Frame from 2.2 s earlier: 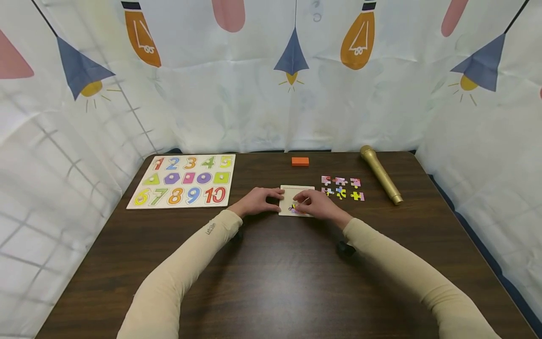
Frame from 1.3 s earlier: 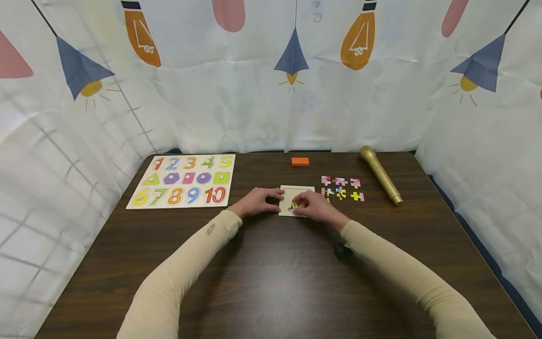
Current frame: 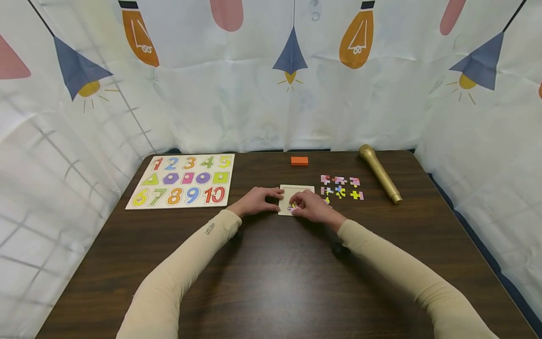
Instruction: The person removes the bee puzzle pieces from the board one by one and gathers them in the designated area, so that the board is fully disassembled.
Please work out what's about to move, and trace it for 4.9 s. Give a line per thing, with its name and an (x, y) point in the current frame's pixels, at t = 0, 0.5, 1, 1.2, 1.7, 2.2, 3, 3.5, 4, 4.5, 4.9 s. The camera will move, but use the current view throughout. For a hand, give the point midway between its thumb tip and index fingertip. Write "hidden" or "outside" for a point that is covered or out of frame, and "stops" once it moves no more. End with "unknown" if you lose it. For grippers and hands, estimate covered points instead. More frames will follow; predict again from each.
pink and yellow jigsaw edge piece with black markings: (293, 206) (293, 207) (293, 206) (293, 207) (293, 207) (293, 205) (298, 202) (330, 199) (342, 206) stops
right hand: (283, 210) (282, 210) (282, 210) (282, 209) (283, 208) (283, 207) (290, 204) (321, 200) (337, 206) stops

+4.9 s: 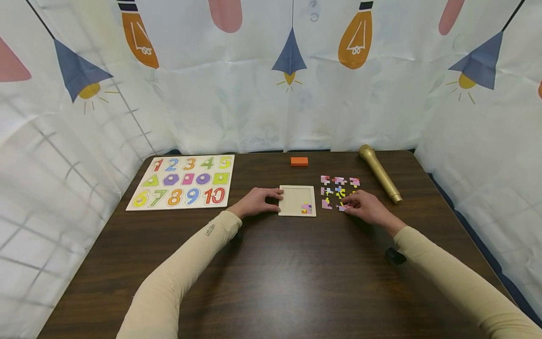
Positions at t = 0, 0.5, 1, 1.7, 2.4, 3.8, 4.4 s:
right hand: (338, 208) (337, 207) (337, 207) (337, 207) (336, 206) (295, 207) (296, 210)

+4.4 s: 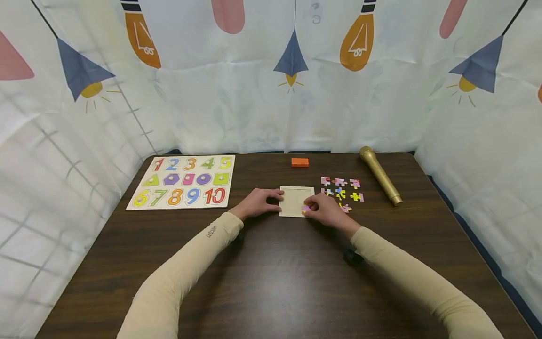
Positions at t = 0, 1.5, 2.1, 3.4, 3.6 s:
pink, purple and yellow jigsaw corner piece: (307, 210) (306, 210) (307, 210) (319, 207) (328, 206)
right hand: (296, 211) (295, 212) (295, 213) (309, 208) (322, 208)

